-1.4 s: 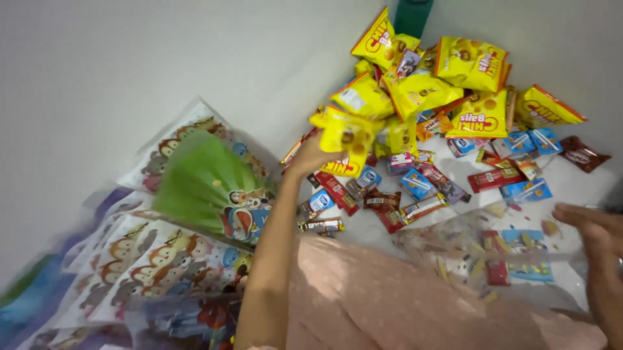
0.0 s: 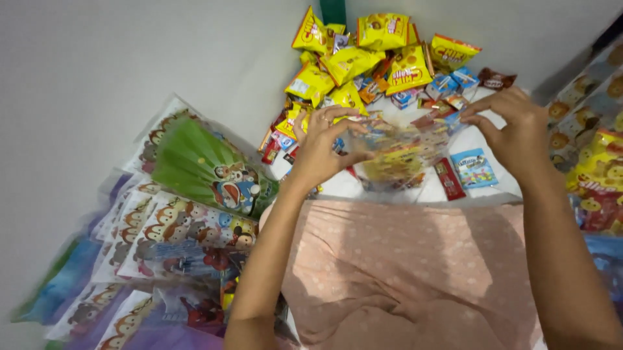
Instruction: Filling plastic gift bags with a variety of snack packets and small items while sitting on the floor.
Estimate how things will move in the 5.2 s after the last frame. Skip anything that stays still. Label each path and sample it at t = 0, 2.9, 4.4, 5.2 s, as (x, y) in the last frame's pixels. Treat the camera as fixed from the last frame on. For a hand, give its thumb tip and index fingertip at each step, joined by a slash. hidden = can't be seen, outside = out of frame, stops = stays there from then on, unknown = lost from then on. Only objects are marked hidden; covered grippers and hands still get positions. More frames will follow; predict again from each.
clear emoji-print gift bag: (404, 151) (590, 214) stops
yellow Chiki Balls packet: (391, 163) (614, 193) stops
Spider-Man gift bag: hidden outside outside (381, 185)
left hand: (374, 159)/(364, 138) (350, 208)/(345, 191) (362, 212)/(363, 196) (345, 187)/(331, 163)
right hand: (466, 120)/(468, 113) outside outside (444, 195)/(429, 177)

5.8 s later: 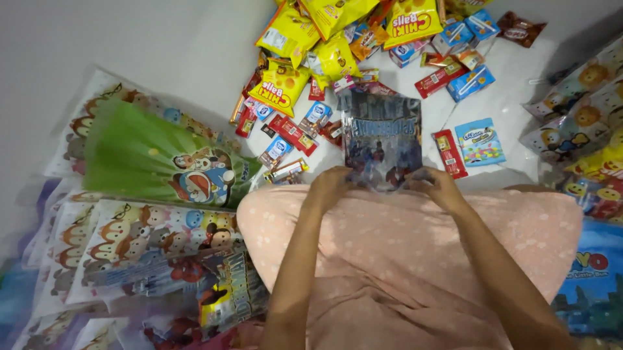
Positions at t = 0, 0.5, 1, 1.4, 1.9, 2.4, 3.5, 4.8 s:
Spider-Man gift bag: (382, 139) (386, 140) (391, 139) (388, 137) (391, 124) (388, 132) (376, 138) (371, 138)
small blue milk carton: (470, 83) (470, 83) (470, 83) (470, 83) (483, 85) (399, 163) (405, 164) (405, 164)
red wafer packet: (450, 154) (450, 154) (450, 154) (450, 154) (450, 154) (450, 154) (452, 146) (389, 171)
left hand: (354, 184)/(353, 175) (352, 179)/(347, 174) (370, 177)/(373, 178) (360, 185)/(377, 172) (361, 175)/(378, 155) (362, 188)/(376, 168) (354, 175)/(364, 162) (358, 177)/(364, 159)
right hand: (411, 186)/(410, 180) (417, 183)/(426, 183) (414, 187)/(419, 179) (441, 146)/(435, 132) (447, 104)/(461, 87) (410, 172)/(404, 146) (443, 163)/(460, 146) (398, 180)/(387, 175)

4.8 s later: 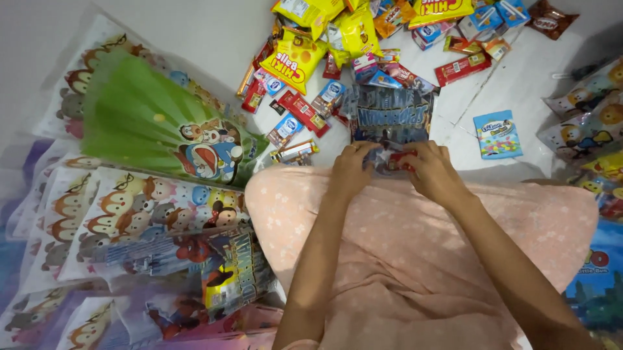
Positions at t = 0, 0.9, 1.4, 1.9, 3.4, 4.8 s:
Spider-Man gift bag: (389, 124) (396, 126) (396, 125) (396, 124) (399, 121) (401, 117)
red wafer packet: (401, 160) (412, 156) (418, 157) (419, 154) stops
yellow and silver snack bar: (294, 152) (341, 147) (382, 143) (402, 157) (404, 151) (409, 153)
left hand: (371, 166)/(379, 147) (309, 136)/(307, 132) (388, 156)/(381, 125) (392, 174)/(397, 144) (392, 164)/(394, 136) (318, 64)/(319, 55)
right hand: (413, 171)/(403, 165) (411, 158)/(416, 156) (417, 150)/(421, 146) (414, 158)/(426, 147) (415, 162)/(424, 150) (422, 169)/(445, 149)

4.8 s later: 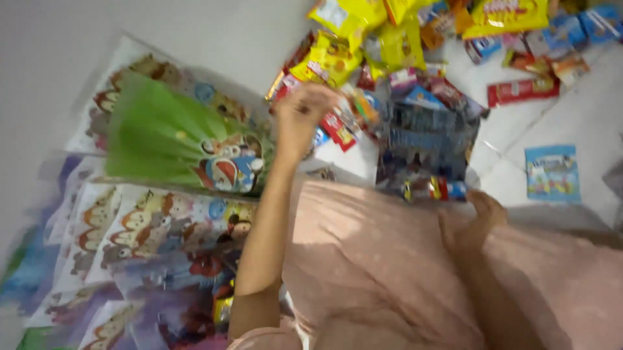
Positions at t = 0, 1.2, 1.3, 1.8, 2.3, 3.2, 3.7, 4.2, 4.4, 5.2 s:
Spider-Man gift bag: (425, 151) (421, 151) (421, 151) (421, 151) (425, 154) (432, 149) (440, 150) (423, 144) (418, 151) (420, 151)
yellow and silver snack bar: (430, 189) (430, 189) (430, 189) (430, 189) (430, 189) (430, 190) (433, 189) (426, 186) (423, 194) (424, 203)
small orange snack packet: (362, 107) (402, 188) stops
small dark brown candy: hidden (289, 117) (289, 120) (353, 147) (394, 183) hidden hidden hidden hidden hidden
dark red snack packet: (444, 93) (444, 93) (444, 93) (444, 93) (444, 93) (444, 93) (435, 88) (400, 176) (390, 184) hidden
left hand: (332, 103)/(332, 96) (310, 126)/(303, 115) (309, 131)/(305, 125) (362, 150)/(372, 133) (391, 180)/(397, 178) (420, 109)/(430, 98) (428, 86)/(430, 88) (399, 180)/(398, 173) (395, 192)/(394, 177) (378, 194)/(379, 192)
right hand: (442, 212)/(470, 195) (430, 213)/(459, 196) (429, 214)/(460, 196) (432, 212)/(462, 195) (431, 217)/(459, 202) (404, 211)/(417, 188) (410, 208)/(421, 186) (403, 206)/(414, 186) (429, 212)/(442, 188) (464, 185)/(462, 187)

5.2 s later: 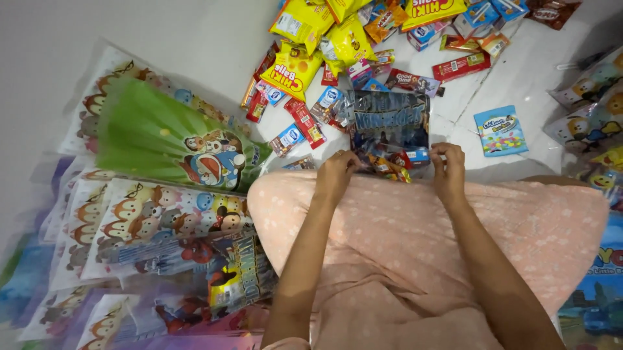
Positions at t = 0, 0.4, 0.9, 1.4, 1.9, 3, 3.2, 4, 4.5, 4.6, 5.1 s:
Spider-Man gift bag: (389, 128) (386, 127) (386, 122) (368, 125) (365, 105) (375, 54) (391, 53) (418, 85) (409, 107) (409, 108) (408, 117)
yellow and silver snack bar: (399, 172) (396, 148) hidden hidden hidden hidden hidden hidden hidden hidden hidden
small orange snack packet: (382, 165) (371, 151) hidden hidden hidden hidden hidden hidden hidden hidden hidden
left hand: (356, 169)/(357, 166) (347, 159)/(340, 155) (318, 101)/(307, 95) (296, 93)/(282, 86) (353, 149)/(343, 137) (366, 149)/(353, 134) (368, 149)/(359, 134) (367, 131)/(360, 124) (371, 81)/(365, 62) (373, 83)/(371, 58) (366, 88)/(378, 73)
right hand: (432, 151)/(431, 153) (448, 140)/(440, 144) (504, 80)/(487, 88) (491, 77)/(499, 72) (370, 153)/(382, 129) (394, 151)/(409, 130) (404, 147)/(416, 127) (434, 114)/(445, 113) (481, 76)/(498, 55) (482, 77)/(507, 58) (509, 96)/(469, 75)

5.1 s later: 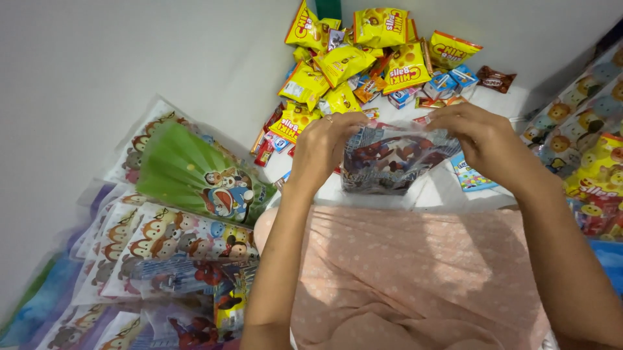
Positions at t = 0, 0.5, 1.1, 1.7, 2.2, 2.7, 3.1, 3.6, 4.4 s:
Spider-Man gift bag: (391, 157) (388, 160) (398, 150) (420, 180) (418, 177) (416, 174) (396, 145) (394, 162) (401, 157)
yellow Chiki Balls packet: (294, 122) (294, 122) (294, 122) (294, 122) (303, 121) (284, 116) (295, 51) (446, 80) (408, 143)
left hand: (355, 132)/(362, 121) (369, 154)/(372, 140) (360, 140)/(360, 112) (320, 133)/(302, 110) (311, 122)/(286, 106) (287, 118)/(280, 108) (286, 79)/(270, 43) (415, 113)/(382, 97) (375, 148)/(363, 139)
right hand: (462, 137)/(430, 123) (432, 147)/(430, 133) (438, 176)/(426, 117) (461, 182)/(454, 133) unknown

